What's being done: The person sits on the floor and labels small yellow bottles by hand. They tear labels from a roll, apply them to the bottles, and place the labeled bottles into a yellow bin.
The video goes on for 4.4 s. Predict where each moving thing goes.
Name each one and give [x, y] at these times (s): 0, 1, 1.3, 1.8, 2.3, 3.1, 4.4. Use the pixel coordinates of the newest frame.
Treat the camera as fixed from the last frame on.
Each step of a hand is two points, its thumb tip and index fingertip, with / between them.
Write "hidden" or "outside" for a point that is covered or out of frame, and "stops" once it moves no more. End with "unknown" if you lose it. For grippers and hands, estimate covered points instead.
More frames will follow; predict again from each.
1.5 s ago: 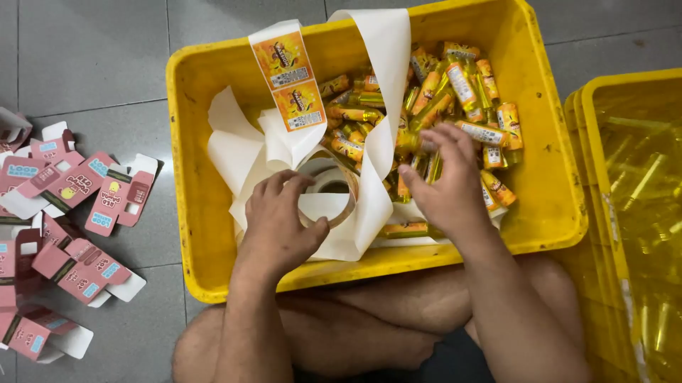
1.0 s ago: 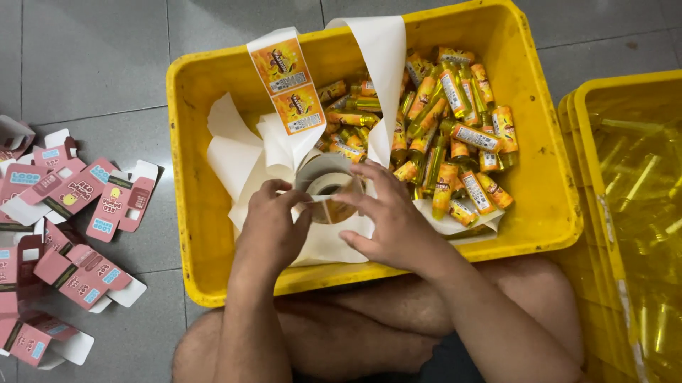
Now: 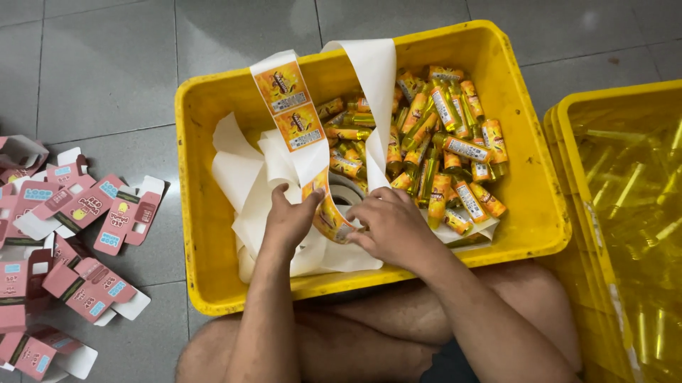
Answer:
label roll with white backing strip: [337, 207] [359, 213] [360, 218] [359, 220] [349, 216] [344, 214] [344, 207]
orange Passion label: [299, 127] [357, 163] [358, 166] [352, 170] [359, 175] [358, 209] [352, 197]
orange Passion label: [283, 87] [339, 125] [339, 121] [336, 123] [335, 126] hidden [273, 104]
left hand: [317, 192]/[284, 189] [366, 230]/[363, 212] [359, 222]/[356, 197] [347, 208]/[349, 188] [359, 215]/[357, 221] [342, 233]/[348, 242] [336, 203]/[303, 165]
right hand: [349, 240]/[352, 221] [384, 203]/[371, 183] [377, 211]/[370, 186] [374, 217]/[363, 181] [367, 211]/[357, 197] [377, 208]/[359, 211] [402, 216]/[391, 161]

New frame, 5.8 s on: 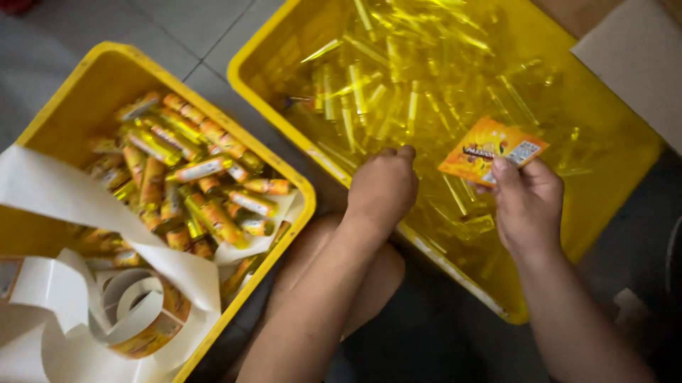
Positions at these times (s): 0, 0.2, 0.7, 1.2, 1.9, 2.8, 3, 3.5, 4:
orange Passion label: [492, 153] [506, 159] [506, 151] [512, 148] outside [74, 359] [81, 367] [59, 382] outside
small yellow bottle: hidden hidden hidden [304, 205] outside outside outside outside outside
left hand: [404, 172]/[403, 163] [416, 158]/[419, 146] [443, 137]/[422, 137] [335, 229]/[289, 181] outside outside outside outside outside
right hand: [498, 165]/[492, 157] [514, 164]/[506, 165] [508, 160]/[504, 160] [517, 158]/[517, 158] outside/[6, 376] [74, 361]/[72, 340] [72, 360]/[78, 345] [50, 369]/[56, 359] [41, 380]/[50, 366]

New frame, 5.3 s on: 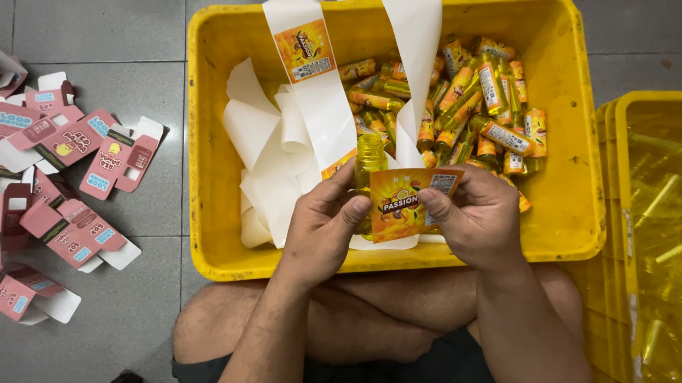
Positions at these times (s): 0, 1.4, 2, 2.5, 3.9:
orange Passion label: [412, 203] [408, 197] [393, 208] [387, 211] [407, 220]
small yellow bottle: [371, 185] [362, 193] [358, 197] [350, 201] [392, 217]
left hand: [365, 200]/[364, 153] [394, 247]/[378, 166] [334, 201]/[378, 193] [294, 192]/[379, 189] [391, 255]/[405, 217]
right hand: [429, 194]/[426, 188] [422, 196]/[422, 175] [411, 209]/[409, 185] [407, 213]/[401, 183] [430, 187]/[417, 206]

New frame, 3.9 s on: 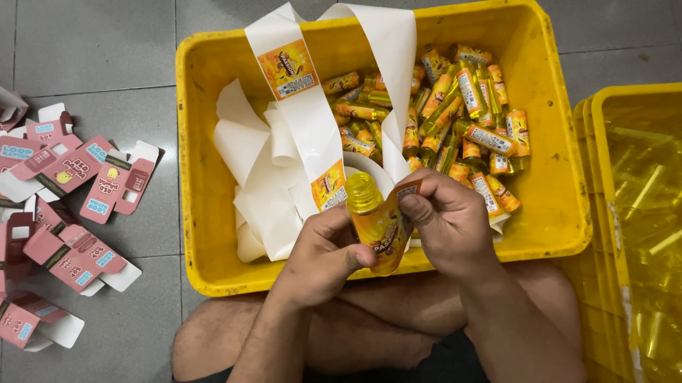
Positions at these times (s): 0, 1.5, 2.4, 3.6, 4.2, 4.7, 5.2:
label roll with white backing strip: [354, 187] [354, 187] [354, 187] [354, 198] [362, 202] [360, 202] [351, 202]
orange Passion label: [388, 223] [364, 218] [341, 211] hidden hidden hidden hidden
orange Passion label: [287, 69] [287, 69] [287, 69] [301, 64] [356, 128] [374, 156] [362, 190]
small yellow bottle: [374, 221] [357, 214] [332, 204] [487, 63] stops
left hand: [372, 259]/[387, 221] [376, 246]/[379, 198] [290, 199]/[325, 193] [315, 166]/[276, 145] [359, 219]/[345, 166] [358, 206]/[338, 163] [358, 217]/[350, 166]
right hand: [408, 191]/[398, 209] [369, 224]/[379, 179] [361, 226]/[355, 199] [375, 209]/[374, 162] [395, 166]/[404, 144] [372, 189]/[371, 156] [369, 201]/[362, 186]

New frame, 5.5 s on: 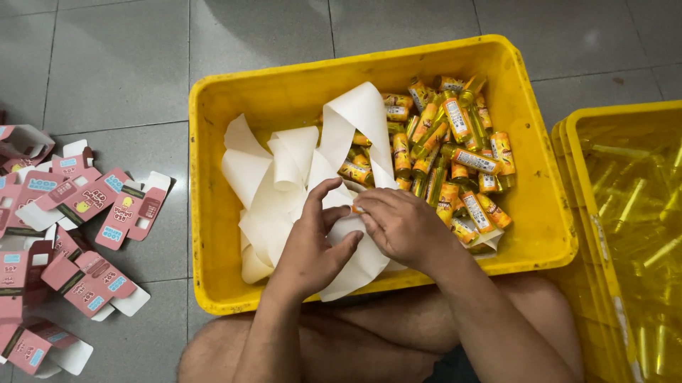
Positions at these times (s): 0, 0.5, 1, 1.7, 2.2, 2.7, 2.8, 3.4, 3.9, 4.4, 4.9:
orange Passion label: [358, 210] [364, 209] [400, 177] [401, 290] [660, 380] outside outside outside outside [603, 295] [402, 230]
small yellow bottle: hidden hidden hidden hidden hidden hidden hidden hidden outside [366, 258] [311, 205]
left hand: [356, 240]/[335, 183] [354, 243]/[340, 180] [315, 231]/[295, 170] [362, 270]/[341, 225] [605, 361]/[581, 304] outside outside outside outside [350, 267]/[337, 242] [290, 216]/[290, 196]
right hand: [365, 216]/[355, 205] [373, 216]/[361, 201] [427, 173]/[408, 171] [431, 333]/[418, 328] outside/[642, 326] outside outside outside outside [576, 294]/[601, 296] [410, 218]/[429, 214]

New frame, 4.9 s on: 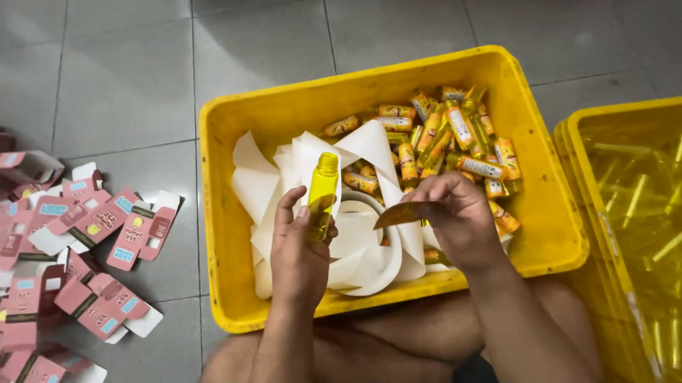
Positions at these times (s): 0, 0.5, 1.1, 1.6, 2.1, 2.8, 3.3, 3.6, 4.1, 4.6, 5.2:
orange Passion label: [410, 215] [399, 213] [407, 231] [406, 235] [405, 235] [405, 235] [405, 236] [405, 239] [394, 241] [396, 250] [460, 253]
small yellow bottle: [322, 197] [304, 209] [347, 214] [365, 220] [368, 222] [370, 224] [371, 225] [372, 227] [355, 228] [355, 223] [303, 225]
left hand: [303, 208]/[301, 190] [312, 224]/[305, 197] [339, 229]/[333, 199] [355, 241]/[353, 207] [357, 242]/[354, 208] [358, 245]/[357, 210] [358, 247]/[358, 212] [361, 248]/[363, 210] [348, 232]/[363, 207] [370, 232]/[358, 199] [290, 228]/[291, 194]
right hand: [417, 205]/[435, 200] [411, 228]/[407, 189] [421, 225]/[414, 220] [414, 228]/[411, 221] [412, 228]/[410, 224] [411, 229]/[410, 225] [411, 229]/[410, 224] [414, 228]/[411, 223] [401, 228]/[406, 250] [408, 249]/[415, 249] [438, 273]/[439, 248]

